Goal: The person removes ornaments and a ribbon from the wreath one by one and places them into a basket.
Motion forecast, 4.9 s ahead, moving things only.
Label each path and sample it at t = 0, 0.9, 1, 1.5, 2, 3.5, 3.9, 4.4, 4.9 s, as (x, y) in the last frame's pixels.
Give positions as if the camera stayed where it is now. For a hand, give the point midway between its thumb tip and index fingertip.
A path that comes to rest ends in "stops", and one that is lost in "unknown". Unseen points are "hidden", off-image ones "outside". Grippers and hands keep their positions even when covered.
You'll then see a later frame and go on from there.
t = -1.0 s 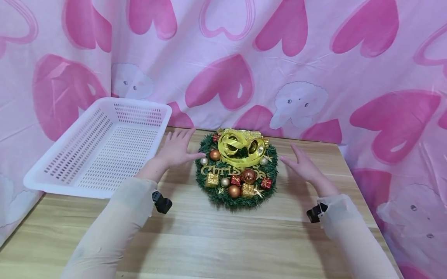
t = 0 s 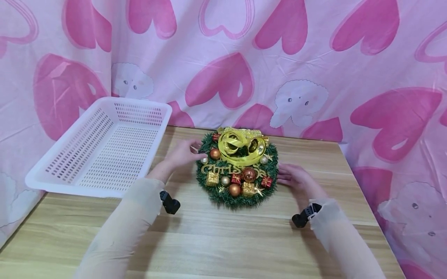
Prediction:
small shiny pale gold ball ornament: (205, 161) (204, 160) (204, 159) (204, 158) (204, 149) (170, 119) (154, 119) (138, 127) (138, 141)
left hand: (205, 150) (207, 162) (207, 163) (206, 160) (205, 151) (171, 121) (154, 120) (139, 128) (136, 136)

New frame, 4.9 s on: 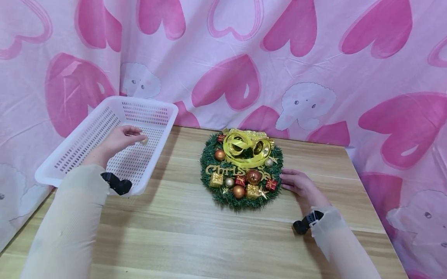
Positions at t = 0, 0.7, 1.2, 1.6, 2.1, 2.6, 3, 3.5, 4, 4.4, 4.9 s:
small shiny pale gold ball ornament: (144, 140) (152, 150) stops
matte orange ball ornament: (219, 154) (219, 154) (219, 154) (219, 154) (219, 154) (219, 154) (220, 154) (219, 153) (218, 148) (215, 143) (208, 134)
left hand: (143, 135) (159, 117) (186, 114) (201, 122) (213, 137) (220, 149) (222, 154) (221, 154) (220, 150) (217, 144) (210, 134)

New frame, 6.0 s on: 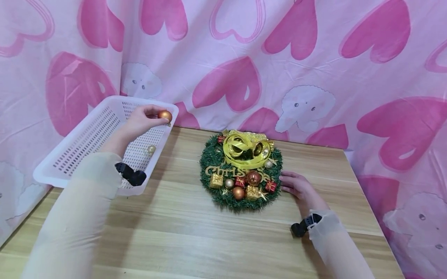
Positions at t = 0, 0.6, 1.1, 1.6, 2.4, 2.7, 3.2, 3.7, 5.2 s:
matte orange ball ornament: (165, 116) (149, 124) (145, 136) (125, 175) stops
small matte gold ball ornament: (229, 184) (229, 184) (229, 184) (229, 184) (229, 184) (229, 184) (229, 184) (229, 183) (219, 160)
left hand: (166, 115) (150, 123) (147, 136) (147, 131) (204, 137) (221, 160) (230, 176) (232, 187) (221, 163)

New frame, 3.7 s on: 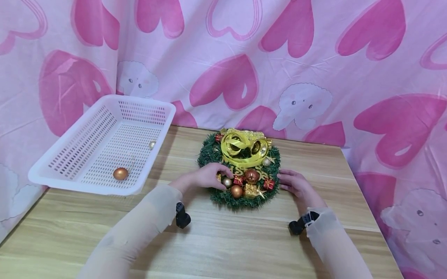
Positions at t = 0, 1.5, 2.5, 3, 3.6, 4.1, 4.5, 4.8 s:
small matte gold ball ornament: (227, 182) (217, 159) (180, 136) (156, 133) (143, 134) (106, 167) stops
left hand: (230, 185) (220, 161) (182, 137) (157, 131) (145, 133) (145, 132) (163, 129) (185, 132)

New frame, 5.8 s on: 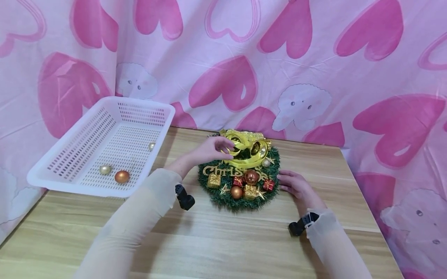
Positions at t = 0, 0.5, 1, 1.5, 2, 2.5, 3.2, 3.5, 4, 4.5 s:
shiny copper ball ornament: (251, 177) (251, 177) (251, 177) (252, 178) (252, 177) (249, 171) (236, 153) (226, 147) (214, 145) (201, 140)
left hand: (235, 152) (247, 163) (253, 175) (254, 179) (254, 179) (253, 173) (239, 154) (229, 149) (217, 145) (204, 140)

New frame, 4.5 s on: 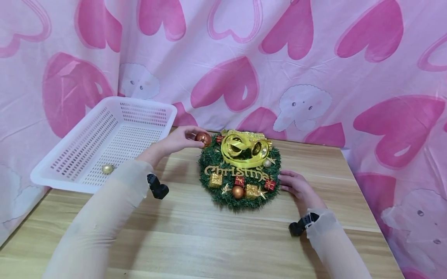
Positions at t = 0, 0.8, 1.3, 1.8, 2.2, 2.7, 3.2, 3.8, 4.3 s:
shiny copper ball ornament: (203, 139) (170, 128) (146, 129) (141, 145) (147, 153) stops
left hand: (206, 140) (170, 128) (147, 128) (142, 146) (144, 139) (171, 132) (203, 143) (228, 165) (237, 176)

